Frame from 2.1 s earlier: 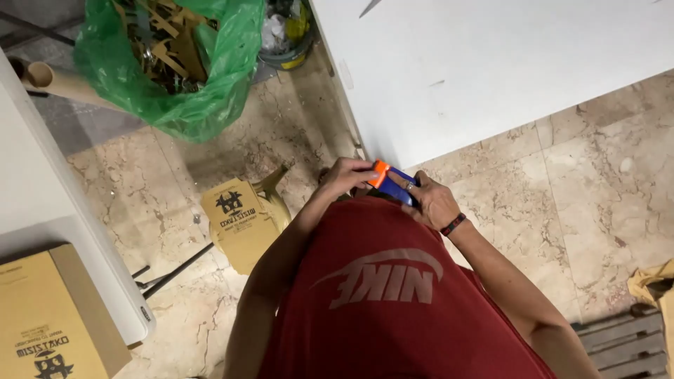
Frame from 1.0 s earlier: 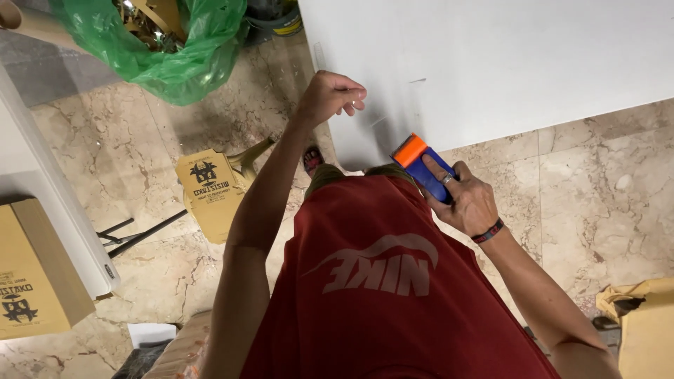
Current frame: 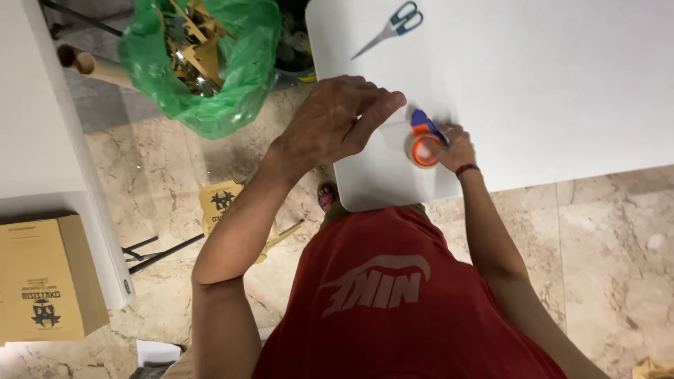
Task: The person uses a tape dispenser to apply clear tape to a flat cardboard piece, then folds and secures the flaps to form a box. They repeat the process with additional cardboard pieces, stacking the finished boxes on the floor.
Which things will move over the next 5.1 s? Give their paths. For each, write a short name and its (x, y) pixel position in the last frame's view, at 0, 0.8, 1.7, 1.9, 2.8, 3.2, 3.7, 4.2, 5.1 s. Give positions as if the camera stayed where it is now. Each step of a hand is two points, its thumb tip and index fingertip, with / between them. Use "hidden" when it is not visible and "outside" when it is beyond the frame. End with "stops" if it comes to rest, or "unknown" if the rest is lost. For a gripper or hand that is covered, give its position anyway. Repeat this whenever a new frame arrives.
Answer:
strip of clear tape: (392, 122) (295, 191) (281, 264) (275, 274) outside hidden (264, 288) (388, 135) (443, 95)
left hand: (397, 100)/(379, 127) (268, 172)/(298, 188) (277, 276)/(304, 291) (239, 284)/(277, 298) (208, 340)/(228, 374) unknown
right hand: (423, 142)/(439, 126) (502, 160)/(456, 49) (482, 68)/outside (454, 109)/outside unknown

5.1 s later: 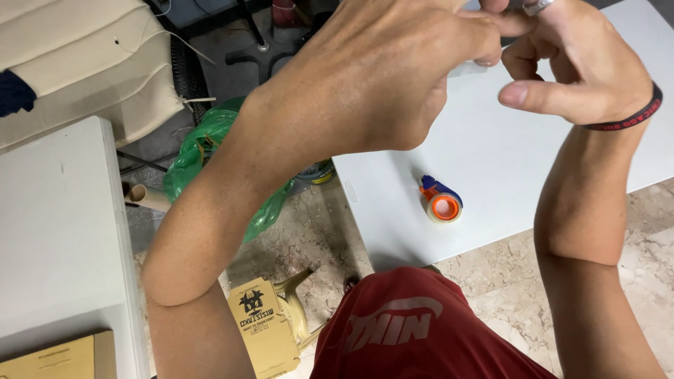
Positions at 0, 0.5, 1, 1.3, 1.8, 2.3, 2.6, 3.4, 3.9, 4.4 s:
strip of clear tape: (471, 66) (479, 97) (358, 216) (395, 231) (453, 204) (462, 202) (454, 189) (441, 173) (446, 175) (431, 183)
left hand: (418, 71)/(473, 67) (427, 84)/(470, 98) (340, 209)/(350, 206) (385, 205)/(394, 191) (460, 169)/(463, 171) (480, 160)/(487, 160) (448, 168)/(459, 164) (431, 184)/(444, 170) (446, 179)/(455, 170) (430, 189)/(439, 144)
right hand: (498, 91)/(490, 20) (557, 87)/outside (371, 224)/(368, 227) (406, 237)/(399, 243) (462, 213)/(448, 206) (458, 217)/(458, 226) (496, 201)/(472, 187) (490, 165)/(457, 145) (489, 167)/(458, 148) (445, 178)/(442, 155)

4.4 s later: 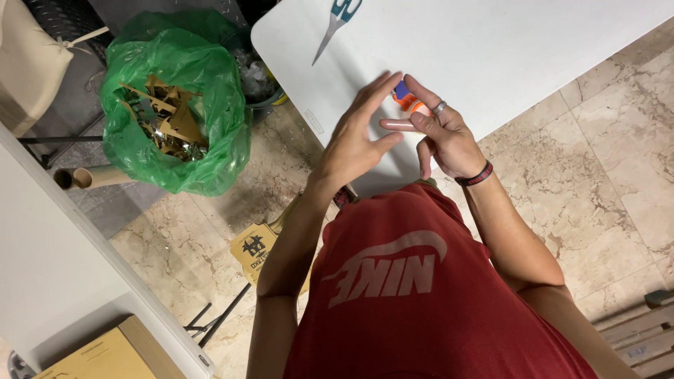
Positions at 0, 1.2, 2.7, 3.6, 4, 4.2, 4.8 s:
blue and orange tape dispenser: (410, 100) (410, 100) (410, 100) (420, 107) (410, 125) (403, 136) (403, 160)
strip of clear tape: (398, 124) (408, 136) (389, 126) hidden hidden hidden hidden
left hand: (398, 135)/(400, 74) (429, 101)/(422, 103) (396, 137)/(393, 127) (400, 160)/(403, 150) (376, 94)/(390, 122) (388, 125)/(388, 131) (383, 143)/(382, 150)
right hand: (415, 116)/(407, 79) (444, 116)/(422, 86) (459, 115)/(385, 79) (426, 105)/(438, 69) (417, 129)/(421, 108) (417, 145)/(403, 120) (410, 176)/(397, 149)

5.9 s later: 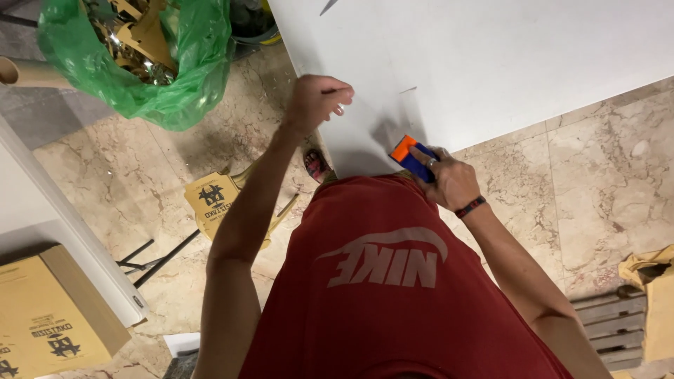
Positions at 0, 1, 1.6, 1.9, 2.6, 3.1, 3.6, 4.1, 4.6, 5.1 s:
blue and orange tape dispenser: (414, 158) (406, 134) stops
strip of clear tape: (363, 126) (420, 162) (333, 80) (339, 104) (331, 103) (358, 161) (351, 198) (361, 182) (352, 170) (316, 100)
left hand: (351, 96)/(350, 93) (441, 184)/(399, 146) outside (326, 76)/(323, 58) (330, 73)/(317, 66) (371, 177)/(344, 93) (359, 220)/(332, 133) (368, 190)/(324, 101) (358, 193)/(322, 123) (331, 81)/(255, 16)
right hand: (414, 179)/(416, 160) (394, 177)/(374, 51) (361, 81)/(355, 92) (358, 113)/(358, 129) (345, 113)/(346, 133) (353, 158)/(341, 141) (363, 137)/(346, 109) (383, 139)/(362, 178) (340, 126)/(346, 128) (365, 181)/(365, 154)

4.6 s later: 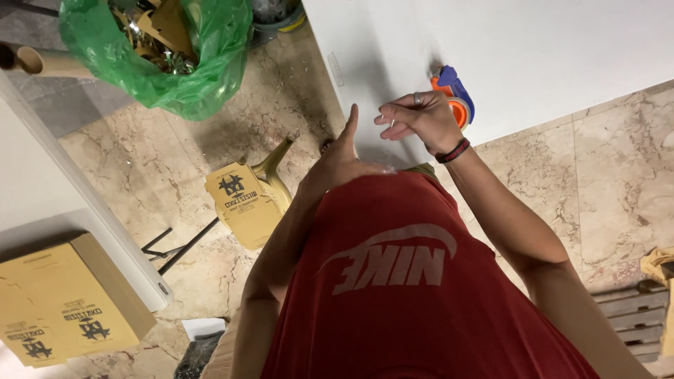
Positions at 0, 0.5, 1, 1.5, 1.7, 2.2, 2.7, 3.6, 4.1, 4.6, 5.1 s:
strip of clear tape: (388, 156) (361, 81) (383, 78) (377, 106) (358, 84) (398, 178) (390, 189) (379, 152) (412, 192) (370, 149) hidden
left hand: (394, 179)/(355, 107) (378, 60)/outside (380, 57)/outside (351, 54)/(359, 69) (360, 67)/(342, 64) (428, 197)/(389, 75) (409, 195)/(367, 108) (400, 133)/(342, 63) (434, 199)/(420, 132) (376, 143)/(387, 140) (391, 150)/(411, 156)
right hand: (378, 110)/(382, 113) (405, 167)/(407, 138) (385, 143)/(385, 140) (400, 141)/(397, 152) (392, 138)/(391, 147) (387, 146)/(373, 120) (407, 147)/(394, 183) (423, 163)/(414, 144) (384, 158)/(386, 161) (517, 113)/(474, 107) (469, 137)/(464, 126)

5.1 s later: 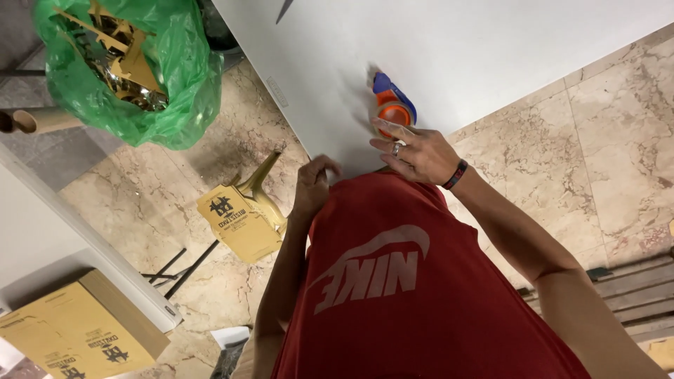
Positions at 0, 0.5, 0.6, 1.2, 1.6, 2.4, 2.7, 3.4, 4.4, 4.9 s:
blue and orange tape dispenser: (393, 103) (393, 103) (393, 103) (393, 103) (389, 106) (342, 174) (330, 181) (357, 193) (354, 95) (354, 95)
strip of clear tape: hidden hidden hidden hidden hidden hidden hidden (236, 161) (190, 247) (154, 283)
strip of clear tape: hidden hidden hidden hidden hidden hidden (297, 173) (282, 177) (197, 273) (214, 262)
left hand: (324, 170)/(341, 174) (399, 151)/(423, 138) (403, 155)/(418, 147) (360, 157)/(363, 128) (327, 158)/(339, 170) (329, 171)/(327, 157) (301, 172)/(307, 162) (245, 161)/(252, 154) (194, 235)/(182, 278) (136, 277)/(22, 277)
right hand: (382, 153)/(375, 143) (397, 182)/(407, 183) (407, 179)/(403, 184) (409, 129)/(397, 134) (400, 110)/(406, 98) (358, 194)/(340, 174) (335, 203)/(315, 184) (361, 217)/(352, 196) (303, 198)/(212, 125) (240, 230)/(250, 231)

